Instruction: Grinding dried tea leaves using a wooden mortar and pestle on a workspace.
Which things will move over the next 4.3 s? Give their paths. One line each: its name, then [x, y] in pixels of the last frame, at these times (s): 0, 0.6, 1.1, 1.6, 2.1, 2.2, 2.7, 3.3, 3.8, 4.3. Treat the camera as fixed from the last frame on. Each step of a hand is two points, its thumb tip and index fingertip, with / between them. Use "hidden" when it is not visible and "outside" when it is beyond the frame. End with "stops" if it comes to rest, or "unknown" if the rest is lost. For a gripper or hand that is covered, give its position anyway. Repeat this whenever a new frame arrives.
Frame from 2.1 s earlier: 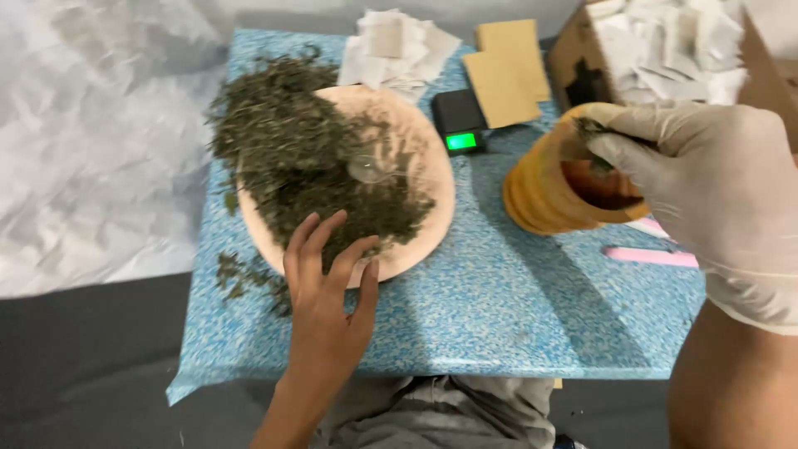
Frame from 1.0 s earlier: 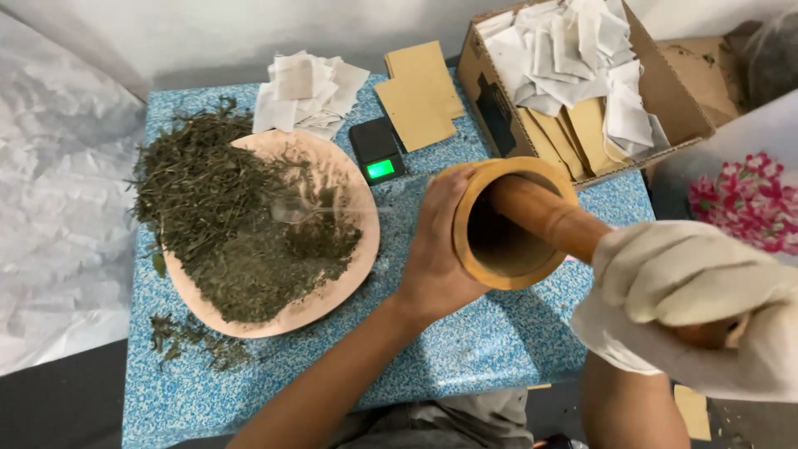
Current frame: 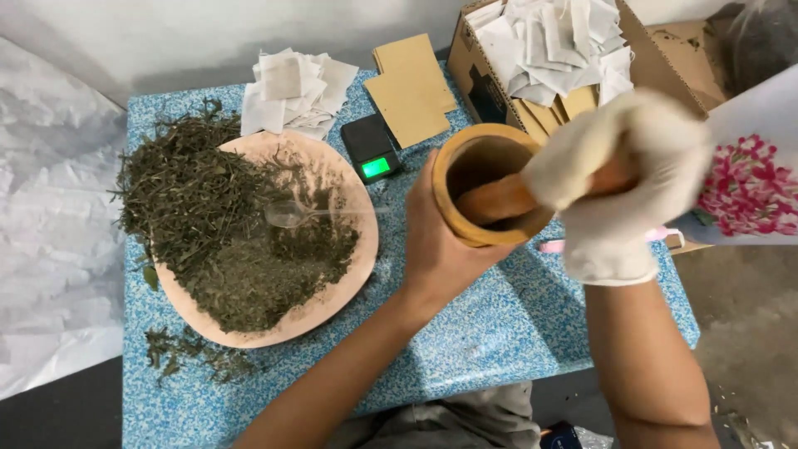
wooden mortar: [491, 186] [488, 183] [475, 198] [454, 206] [443, 209] [445, 211] [444, 210] [444, 212] [439, 210] [446, 209]
wooden pestle: [549, 187] [529, 190] [528, 195] [552, 178] [488, 177] [501, 160] [521, 183] [522, 211] [493, 210] [517, 205]
left hand: [524, 236]/[435, 153] [519, 232]/[432, 154] [517, 248]/[415, 157] [478, 259]/[393, 175] [471, 262]/[380, 181] [473, 265]/[395, 183] [468, 269]/[379, 185] stops
right hand: [546, 238]/[579, 191] [604, 126]/[562, 165] [619, 129]/[567, 144] [617, 128]/[583, 169] [541, 123]/[511, 160] [558, 95]/[531, 139] [615, 138]/[586, 190] [557, 192]/[559, 226] [586, 198]/[574, 245] [516, 207]/[516, 244]

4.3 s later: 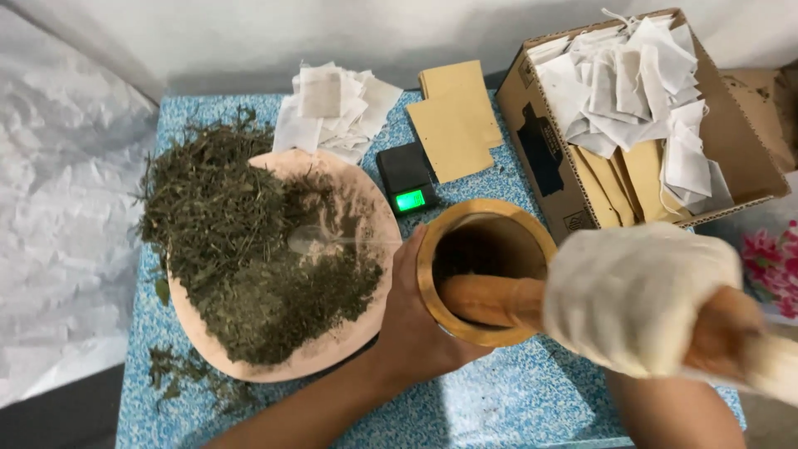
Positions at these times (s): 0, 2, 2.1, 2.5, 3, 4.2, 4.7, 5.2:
wooden pestle: [586, 312] [562, 270] [581, 273] [570, 277] [563, 281] [559, 265] [563, 275] [538, 291]
left hand: [502, 337]/[420, 234] [502, 335]/[426, 231] [501, 330]/[423, 234] [504, 336]/[438, 238] [504, 337]/[419, 234] [503, 336]/[432, 240] stops
right hand: [608, 354]/[580, 358] [650, 290]/[635, 278] [724, 284]/[649, 320] [645, 292]/[657, 340] [594, 260]/[616, 266] [622, 287]/[591, 293] [589, 244]/[600, 278] [609, 296]/[570, 326]

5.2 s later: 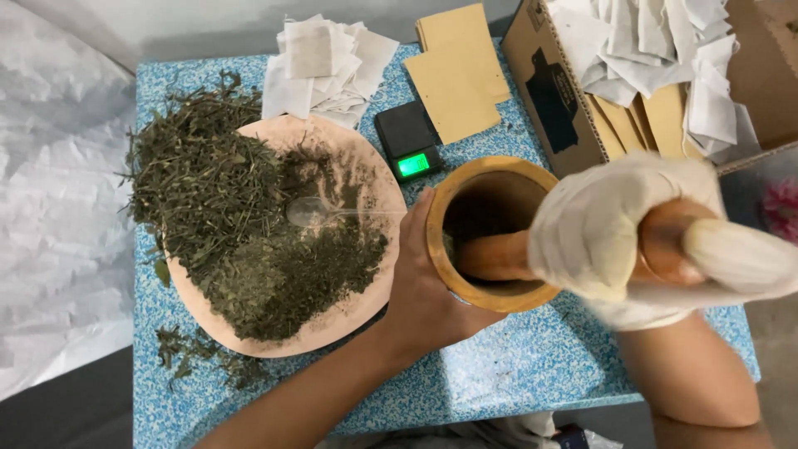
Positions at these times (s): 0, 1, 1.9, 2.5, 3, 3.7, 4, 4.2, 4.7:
wooden pestle: [580, 252] [563, 256] [575, 254] [568, 259] [536, 296] [581, 259] [572, 235] [581, 256] [581, 241]
left hand: [520, 299]/[436, 202] [522, 298]/[432, 199] [517, 298]/[445, 198] [520, 297]/[433, 199] [519, 304]/[428, 191] [520, 296]/[431, 192] [518, 296]/[440, 191] [520, 295]/[454, 198] [520, 296]/[447, 196]
right hand: [686, 254]/[613, 289] [584, 295]/[621, 279] [633, 264]/[621, 278] [653, 263]/[615, 286] [551, 325]/[529, 362] [602, 288]/[632, 269] [591, 244]/[622, 261] [629, 236]/[627, 282] [581, 283]/[641, 276]

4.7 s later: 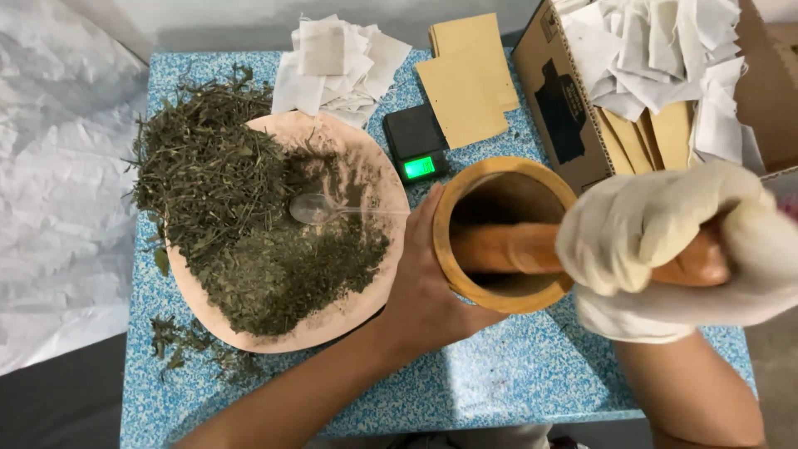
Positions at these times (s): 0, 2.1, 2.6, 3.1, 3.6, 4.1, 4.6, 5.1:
wooden pestle: [586, 252] [596, 244] [569, 235] [562, 220] [572, 207] [559, 183] [551, 188] [563, 218]
left hand: [520, 308]/[453, 202] [518, 308]/[440, 196] [517, 306]/[453, 193] [519, 308]/[448, 199] [517, 308]/[444, 201] [517, 307]/[442, 190] [519, 303]/[447, 192] [517, 307]/[437, 197]
right hand: [584, 295]/[645, 290] [603, 297]/[625, 281] [529, 260]/[549, 197] [516, 237]/[528, 191] [514, 232]/[513, 188] [500, 207]/[498, 185] [488, 222]/[495, 195] [506, 248]/[516, 205]

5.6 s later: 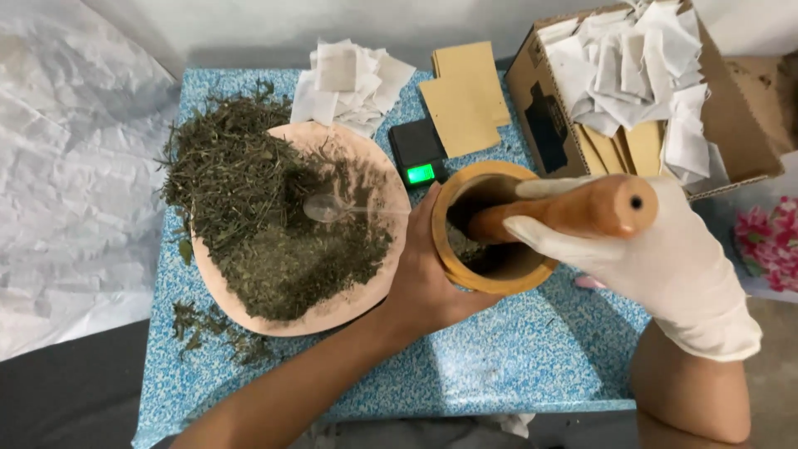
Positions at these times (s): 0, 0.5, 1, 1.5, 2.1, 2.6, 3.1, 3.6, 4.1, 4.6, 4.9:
wooden pestle: [561, 215] [561, 228] [536, 228] [537, 235] [563, 225] [556, 222] [573, 235] [548, 220] [570, 203] [531, 216] [538, 207]
right hand: [542, 232]/[525, 213] [516, 253]/[527, 207] [494, 256]/[502, 204] [493, 257]/[490, 209] [508, 243]/[523, 217] [507, 238]/[521, 204] [526, 255]/[541, 202] [504, 239]/[509, 196] [511, 218]/[515, 191] [491, 239]/[498, 192] [492, 227]/[541, 213]

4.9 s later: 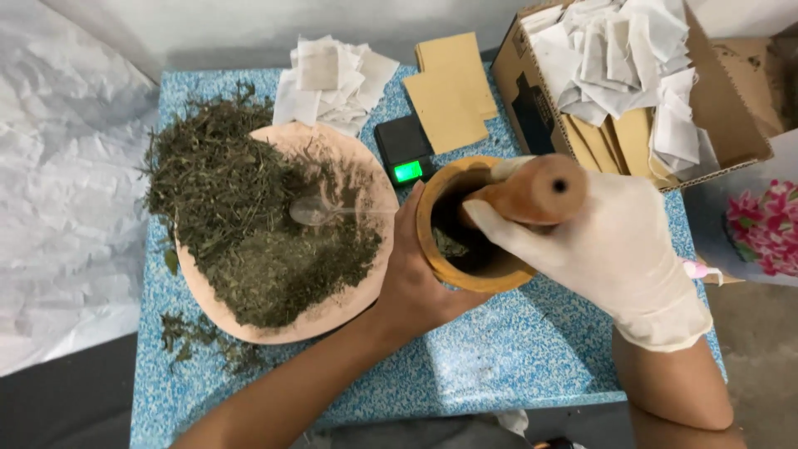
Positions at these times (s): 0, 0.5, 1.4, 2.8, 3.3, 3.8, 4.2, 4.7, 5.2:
wooden pestle: [524, 200] [555, 182] [538, 199] [555, 200] [546, 188] [519, 183] [526, 194] [505, 204] [532, 220]
right hand: [478, 222]/[527, 205] [495, 204]/[602, 233] [485, 224]/[489, 194] [517, 207]/[549, 206] [505, 190]/[567, 185] [483, 211]/[496, 162] [487, 211]/[551, 130] [487, 212]/[525, 136] [521, 218]/[552, 141]

